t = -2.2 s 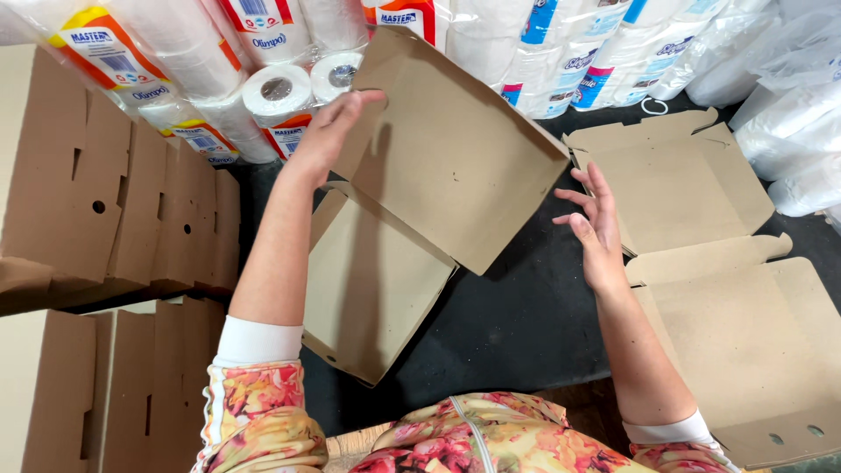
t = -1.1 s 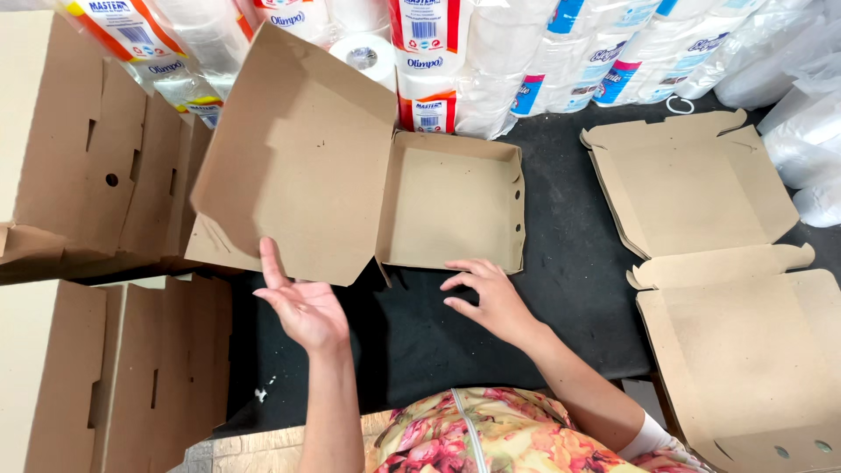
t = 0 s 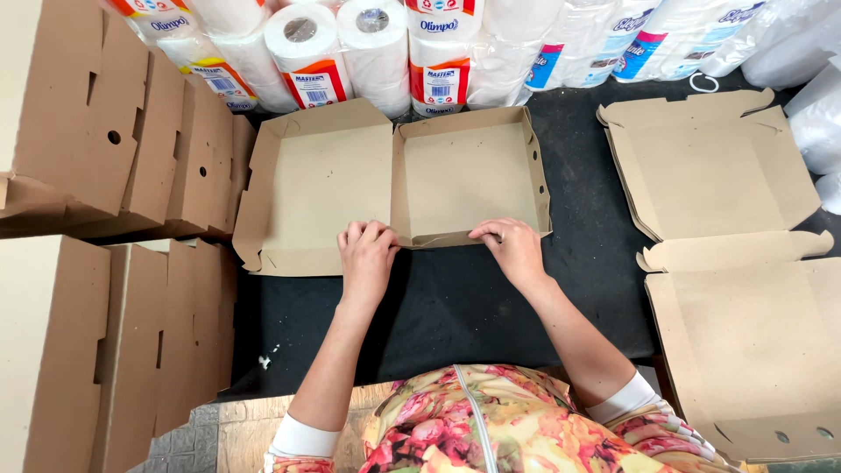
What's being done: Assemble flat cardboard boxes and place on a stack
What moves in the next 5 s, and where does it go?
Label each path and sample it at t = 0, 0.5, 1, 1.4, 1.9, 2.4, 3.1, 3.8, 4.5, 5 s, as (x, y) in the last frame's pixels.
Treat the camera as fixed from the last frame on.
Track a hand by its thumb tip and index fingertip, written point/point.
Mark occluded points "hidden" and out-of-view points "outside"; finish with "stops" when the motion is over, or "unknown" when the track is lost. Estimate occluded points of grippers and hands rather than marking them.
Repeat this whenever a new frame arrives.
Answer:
brown cardboard pizza box: (394, 187) (399, 192) (408, 182) (498, 184) (500, 186) (494, 179) (496, 185) (499, 180) (427, 180) (489, 181)
left hand: (396, 252)/(394, 246) (414, 244)/(408, 244) (420, 242)/(416, 240) (447, 287)/(451, 257) (341, 286)/(358, 261) (339, 266)/(344, 263) (357, 260)/(355, 264) (371, 257)/(365, 260) (296, 205)/(266, 197) (413, 169)/(387, 93)
right hand: (482, 237)/(473, 239) (484, 237)/(475, 239) (491, 234)/(482, 237) (583, 235)/(574, 236) (420, 299)/(418, 281) (401, 262)/(401, 261) (400, 254)/(397, 252) (400, 249)/(397, 248) (519, 172)/(518, 159) (563, 230)/(564, 212)

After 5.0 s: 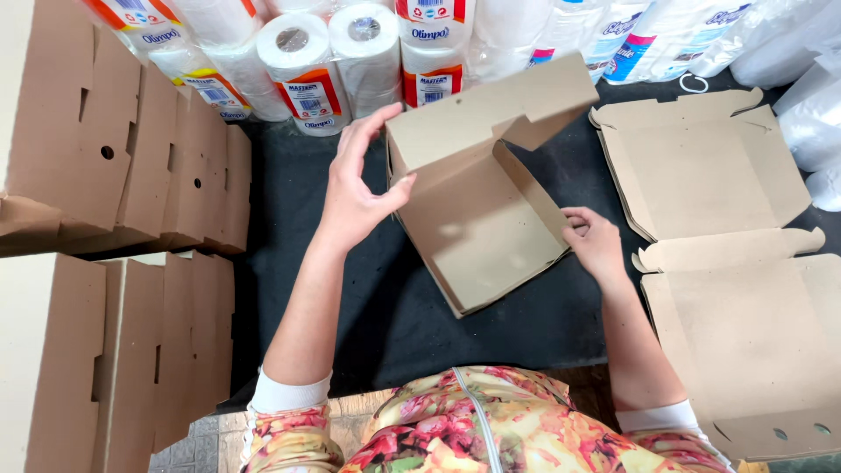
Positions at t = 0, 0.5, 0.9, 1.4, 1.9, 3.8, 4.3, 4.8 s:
brown cardboard pizza box: (486, 184) (467, 206) (462, 207) (464, 206) (466, 207) (134, 114) (69, 107) outside
left hand: (412, 175)/(383, 101) (412, 263)/(369, 210) (390, 258)/(375, 232) (389, 252)/(381, 241) (399, 258)/(387, 245) (315, 417)/(314, 395) (314, 449)/(319, 425) (320, 438)/(325, 412)
right hand: (560, 230)/(560, 213) (563, 232)/(547, 221) (552, 237)/(546, 222) (538, 241)/(546, 225) (542, 241)/(548, 230) outside/(152, 7) unknown

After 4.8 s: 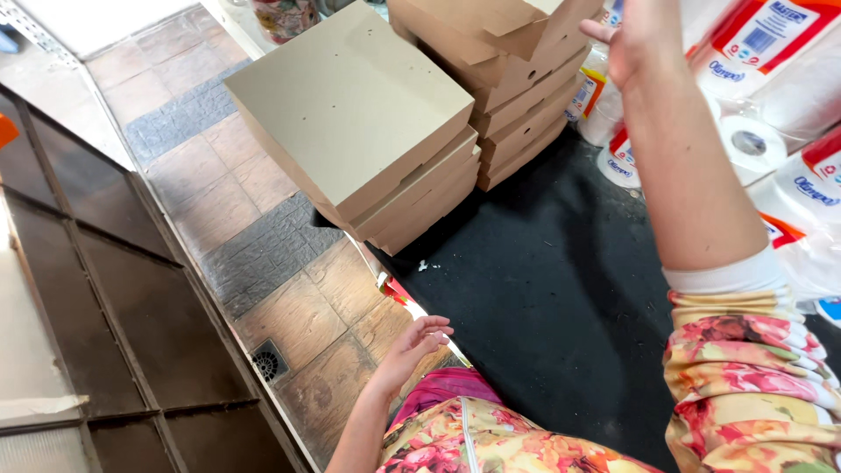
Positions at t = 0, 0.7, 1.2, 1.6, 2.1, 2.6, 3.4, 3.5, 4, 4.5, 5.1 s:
brown cardboard pizza box: outside outside outside outside outside outside outside outside outside outside (838, 382)
left hand: (439, 332)/(449, 323) (571, 334)/(581, 332) outside outside outside outside outside outside outside outside (777, 298)/(802, 269)
right hand: outside (605, 401)/(592, 364) outside outside outside outside outside outside outside outside outside

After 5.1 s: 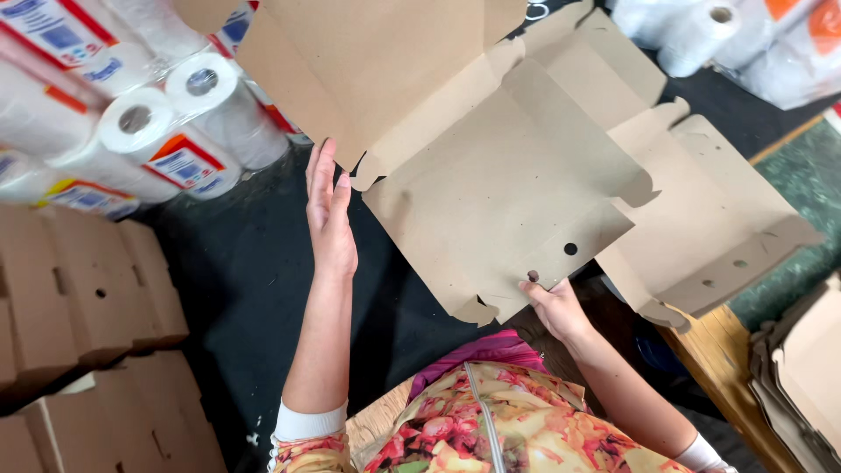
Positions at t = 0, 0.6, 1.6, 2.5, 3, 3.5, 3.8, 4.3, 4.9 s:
brown cardboard pizza box: (440, 125) (354, 154) (337, 153) (342, 153) (339, 155) (337, 155) (339, 155) (334, 155) (333, 159)
left hand: (344, 177)/(326, 141) (264, 194)/(251, 170) (432, 313)/(432, 290) (418, 279)/(402, 265) (416, 279)/(402, 264) (415, 280)/(403, 265) (414, 280)/(401, 265) (370, 303)/(366, 284) (327, 304)/(328, 303)
right hand: (523, 283)/(531, 257) (429, 295)/(425, 279) (399, 311)/(391, 311) (475, 229)/(474, 225) (450, 231)/(447, 230) (452, 232)/(444, 236) (451, 234)/(452, 231) (391, 276)/(387, 262) (367, 279)/(366, 279)

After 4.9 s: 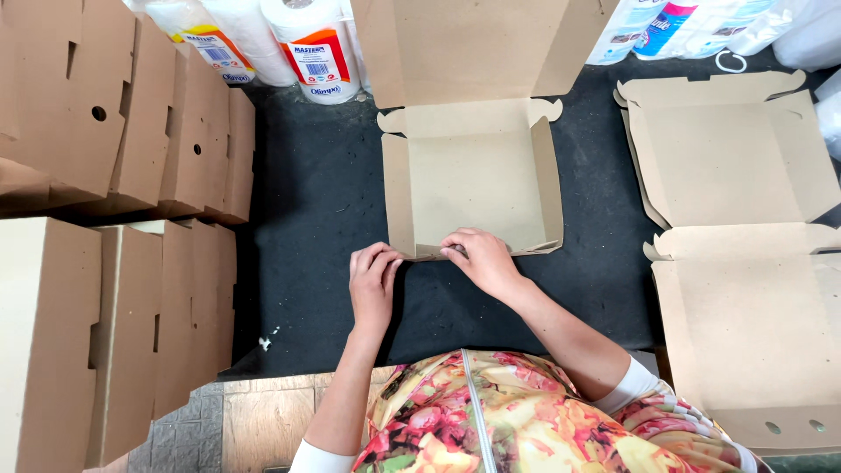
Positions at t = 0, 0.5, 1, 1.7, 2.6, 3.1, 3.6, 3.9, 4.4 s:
brown cardboard pizza box: (469, 121) (469, 121) (476, 119) (512, 151) (549, 166) (554, 160) (515, 155) (513, 153) (506, 174)
left hand: (398, 258)/(399, 258) (431, 250)/(430, 251) (461, 257)/(462, 253) (449, 277)/(436, 266) (463, 242)/(457, 242) (466, 246)/(459, 242) (468, 246)/(460, 242) (463, 244)/(460, 242) (407, 239)/(412, 249)
right hand: (444, 253)/(443, 253) (457, 257)/(457, 250) (485, 206)/(498, 171) (593, 170)/(579, 181) (536, 231)/(535, 234) (518, 216)/(533, 216) (498, 224)/(525, 209) (499, 222)/(529, 204) (641, 237)/(615, 230)

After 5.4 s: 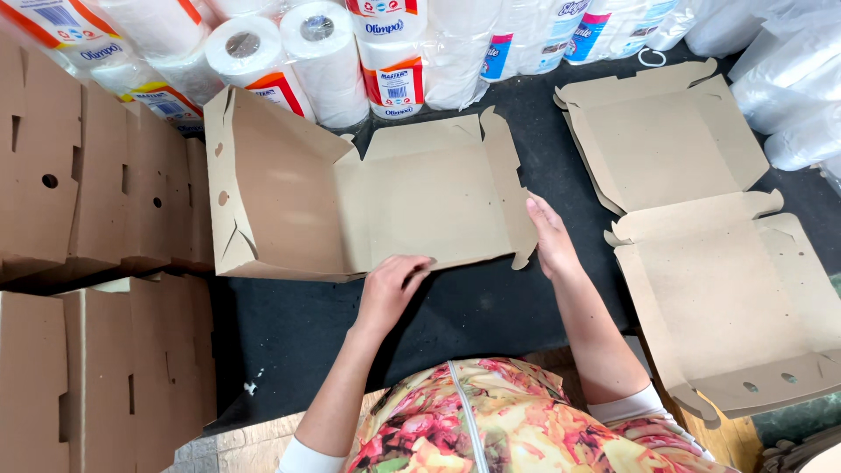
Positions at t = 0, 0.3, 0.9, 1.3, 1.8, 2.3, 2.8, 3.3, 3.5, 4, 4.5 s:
brown cardboard pizza box: (368, 197) (376, 197) (383, 195) (380, 194) (378, 194) (375, 193) (362, 199) (415, 200) (425, 199) (433, 194) (377, 183)
left hand: (422, 277)/(430, 262) (427, 260)/(425, 252) (423, 258)/(422, 257) (426, 261)/(423, 262) (425, 262)/(422, 261) (425, 263)/(423, 262) (429, 258)/(430, 256) (435, 197)/(438, 177) (424, 117)/(421, 103) (401, 62)/(420, 55) (203, 123)/(238, 86)
right hand: (525, 203)/(517, 189) (546, 247)/(535, 223) (525, 260)/(527, 249) (503, 254)/(507, 248) (501, 255)/(505, 251) (498, 256)/(502, 253) (519, 216)/(525, 201) (576, 205)/(577, 180) (589, 203)/(593, 173) (598, 206)/(606, 161) (519, 242)/(538, 206)

